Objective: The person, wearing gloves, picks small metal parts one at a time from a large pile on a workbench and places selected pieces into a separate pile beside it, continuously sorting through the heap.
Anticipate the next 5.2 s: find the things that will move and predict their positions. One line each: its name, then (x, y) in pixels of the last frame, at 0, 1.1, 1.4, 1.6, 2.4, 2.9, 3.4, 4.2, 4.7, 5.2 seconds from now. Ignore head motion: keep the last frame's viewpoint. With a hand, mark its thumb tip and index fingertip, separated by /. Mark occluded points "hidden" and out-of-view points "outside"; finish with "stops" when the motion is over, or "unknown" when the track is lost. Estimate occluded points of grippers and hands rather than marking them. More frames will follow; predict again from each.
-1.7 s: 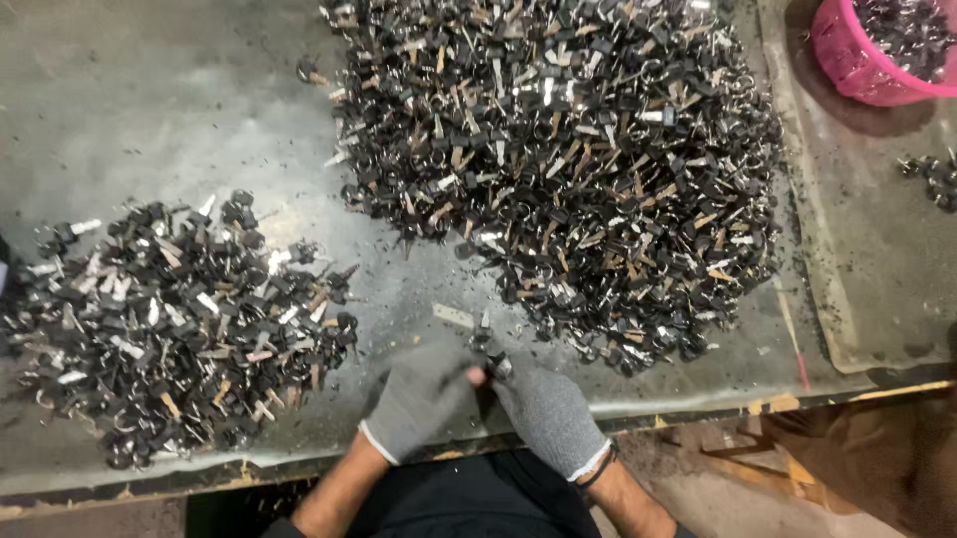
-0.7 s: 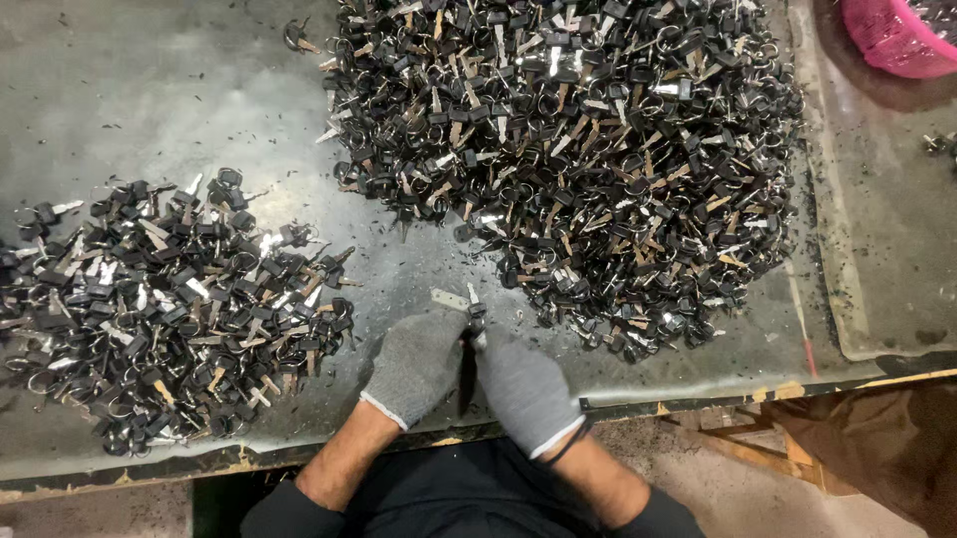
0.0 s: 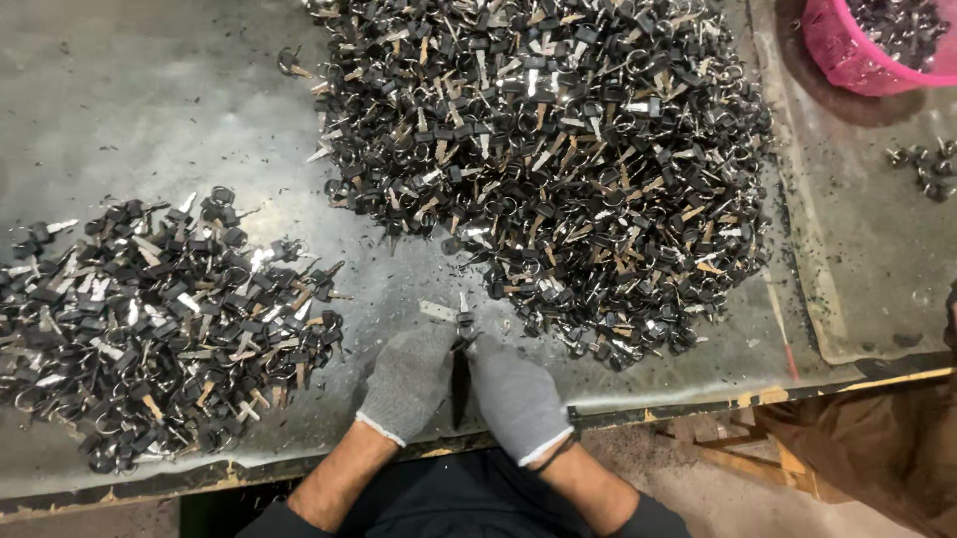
black-headed keys on a ring: (465, 323) (467, 327) (461, 323) (461, 319) (461, 325) (474, 342) (471, 333) (469, 333) (468, 335) (467, 348)
small metal scraping blade: hidden (471, 348) (472, 347) (472, 347) (474, 346) (475, 348) (475, 349) (479, 345) (481, 360) (473, 387)
left hand: (445, 350)/(450, 336) (448, 356)/(453, 333) (446, 355)/(459, 330) (441, 361)/(459, 330) (443, 359)/(450, 329) (451, 365)/(452, 350) (454, 365)/(453, 331) (453, 371)/(453, 344) (453, 370)/(453, 359) (464, 365)/(482, 330)
right hand: (481, 361)/(494, 359) (482, 351)/(490, 336) (478, 368)/(487, 360) (472, 364)/(479, 343) (469, 360)/(488, 352) (484, 374)/(488, 369) (481, 366)/(496, 358) (483, 366)/(491, 360) (472, 376)/(486, 366) (488, 406)/(490, 398)

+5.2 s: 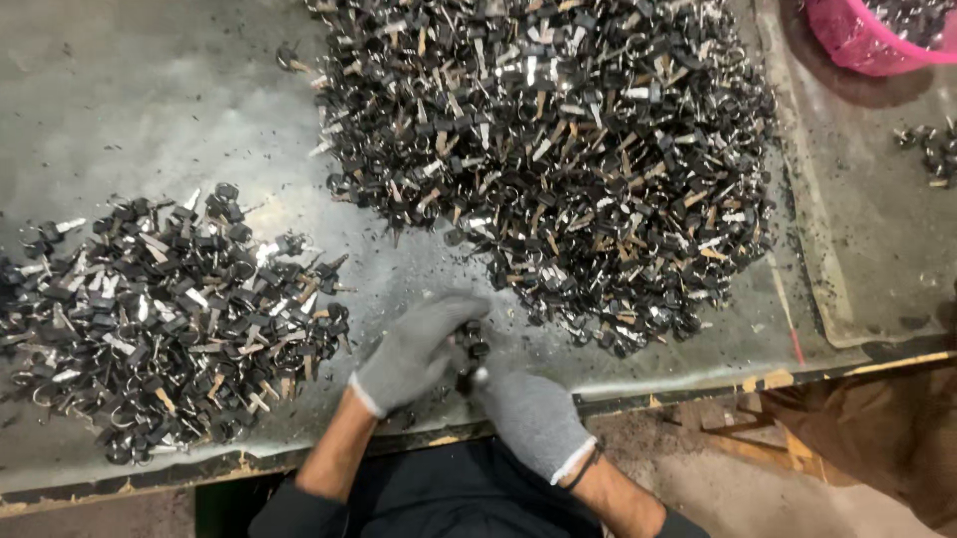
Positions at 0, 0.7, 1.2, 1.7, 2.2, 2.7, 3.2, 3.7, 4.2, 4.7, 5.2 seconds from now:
black-headed keys on a ring: hidden hidden hidden hidden hidden hidden (492, 284) (498, 331) (470, 328) (464, 327) (470, 321)
small metal scraping blade: (478, 377) (487, 342) (481, 339) (492, 324) (474, 346) (478, 356) (485, 363) (498, 345) (481, 339) (497, 335) (493, 333)
left hand: (469, 354)/(485, 320) (462, 346)/(459, 327) (455, 346)/(460, 325) (454, 348)/(454, 320) (450, 352)/(452, 325) (438, 350)/(431, 351) (504, 296)/(469, 297) (494, 338)/(497, 317) (457, 344)/(459, 327) (451, 345)/(454, 322) (452, 345)/(452, 335)
right hand: (494, 394)/(495, 387) (489, 354)/(503, 345) (479, 359)/(497, 351) (492, 341)/(511, 338) (480, 350)/(495, 344) (477, 375)/(487, 339) (484, 383)/(498, 340) (510, 376)/(521, 348) (480, 357)/(494, 335) (502, 361)/(519, 350) (494, 350)/(497, 315)

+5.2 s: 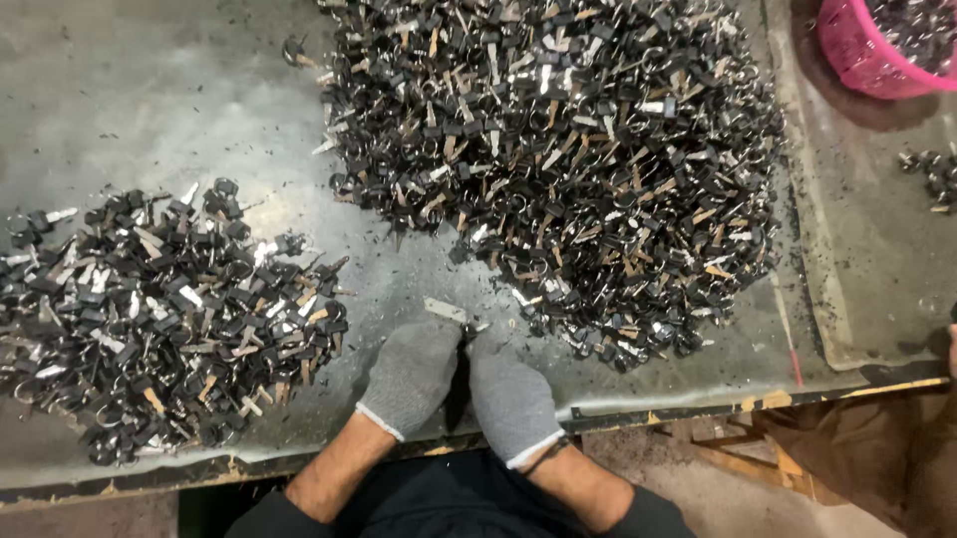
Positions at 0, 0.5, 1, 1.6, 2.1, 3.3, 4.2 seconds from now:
right hand: (494, 360)/(499, 325) (475, 365)/(486, 353) (483, 348)/(490, 343) (469, 372)/(475, 350) (495, 377)/(498, 368) (487, 372)/(501, 355) (497, 366)/(507, 363)

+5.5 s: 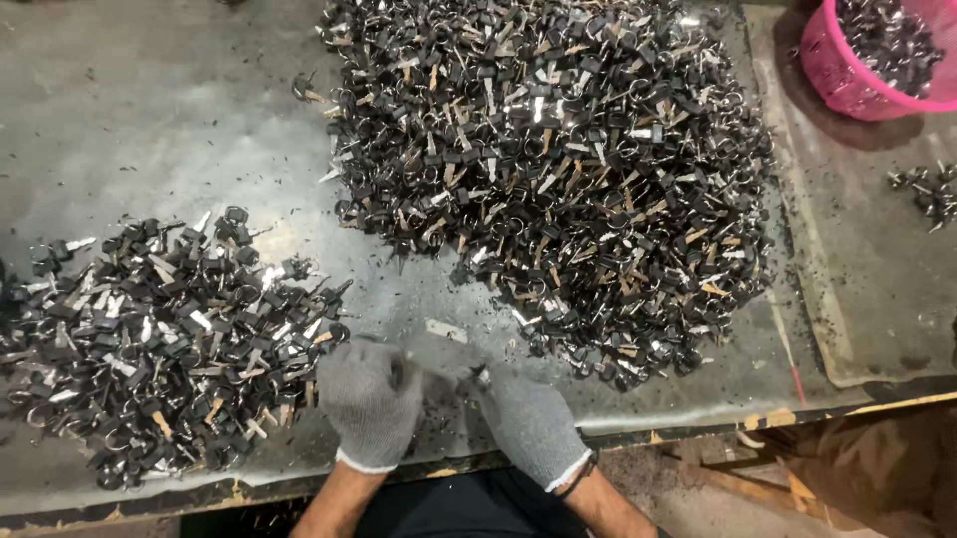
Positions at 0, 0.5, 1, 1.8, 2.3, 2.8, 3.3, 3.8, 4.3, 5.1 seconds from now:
black-headed keys on a ring: (468, 269) (468, 296) (480, 343) (463, 343) (459, 348) (465, 349) (465, 345) (466, 363) stops
left hand: (421, 343)/(412, 352) (463, 315)/(470, 293) (472, 370)/(490, 337) (452, 368)/(453, 356) (446, 371)/(456, 343) (452, 376)/(458, 359) (447, 379)/(462, 362) (454, 376)/(455, 349) (444, 375)/(442, 328) (448, 384)/(459, 349)
right hand: (481, 396)/(491, 369) (486, 409)/(500, 366) (494, 390)/(506, 369) (481, 380)/(494, 368) (476, 374)/(488, 365) (487, 375)/(499, 360) (461, 394)/(465, 371) (488, 401)/(497, 391) (486, 389)/(494, 376) (486, 381)/(493, 374)

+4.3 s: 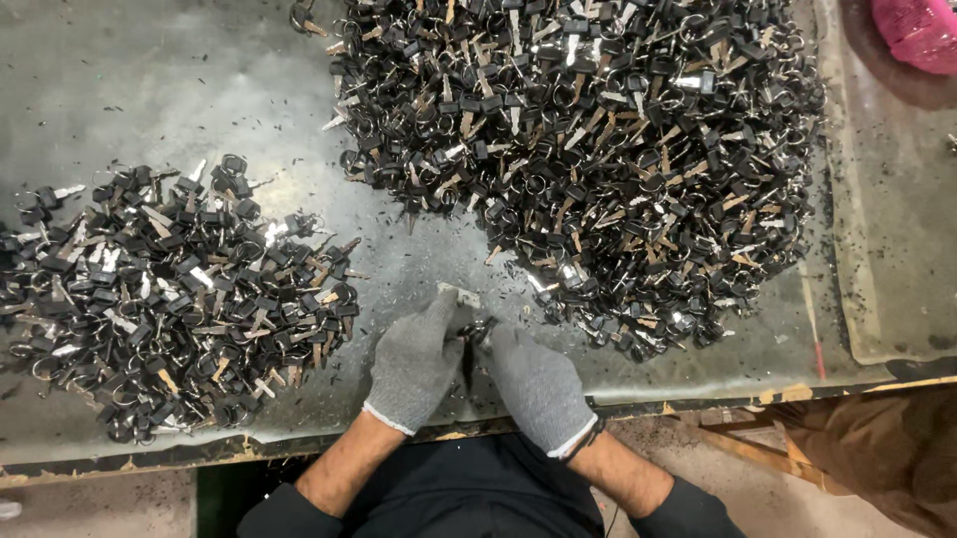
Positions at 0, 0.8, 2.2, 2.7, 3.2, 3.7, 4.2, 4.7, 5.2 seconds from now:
small metal scraping blade: (487, 339) (482, 342) hidden hidden (493, 324) (480, 348) (485, 331) (493, 337) (505, 321)
left hand: (455, 342)/(454, 293) (460, 352)/(472, 317) (463, 344)/(466, 330) (463, 341)/(474, 321) (460, 348)/(459, 320) (463, 357)/(461, 350) (463, 347)/(459, 342) stops
right hand: (499, 357)/(508, 344) (498, 348)/(506, 342) (494, 351)/(507, 328) (498, 351)/(502, 324) (484, 345)/(500, 337) (489, 363)/(502, 356) (489, 356)/(501, 353) (513, 344)/(517, 329) (511, 377)/(520, 362)

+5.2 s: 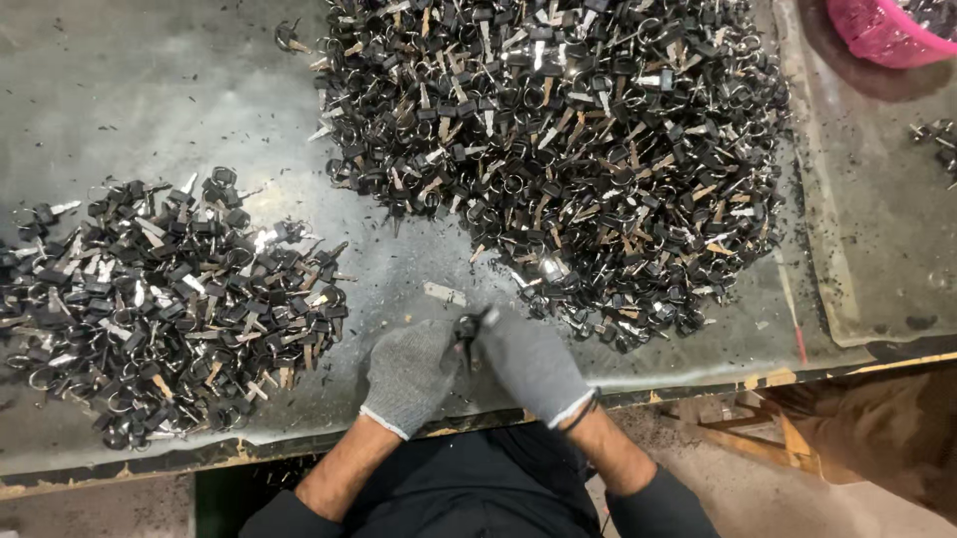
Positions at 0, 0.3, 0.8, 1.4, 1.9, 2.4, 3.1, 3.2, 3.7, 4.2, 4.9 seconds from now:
black-headed keys on a ring: hidden hidden hidden hidden (495, 313) (469, 311) (470, 299) (471, 311) (461, 336) (466, 326) (463, 343)
small metal scraping blade: (490, 317) (487, 320) (482, 327) (476, 335) (475, 329) (474, 324) (477, 336) (477, 337) (480, 346) (476, 347) (470, 349)
left hand: (453, 351)/(447, 337) (457, 350)/(453, 339) (450, 346)/(450, 333) (443, 337)/(439, 319) (500, 320)/(501, 301) (452, 331)/(462, 312) (446, 333)/(452, 315) (446, 338)/(459, 320) (452, 341)/(454, 318) (455, 345)/(451, 344) (445, 353)/(461, 322)
right hand: (498, 370)/(507, 357) (496, 344)/(503, 336) (488, 352)/(497, 351) (468, 354)/(484, 317) (504, 366)/(512, 325) (470, 353)/(483, 320) (487, 342)/(496, 335) (479, 343)/(489, 335) (485, 362)/(498, 352) (484, 348)/(491, 340) (482, 359)/(494, 332)

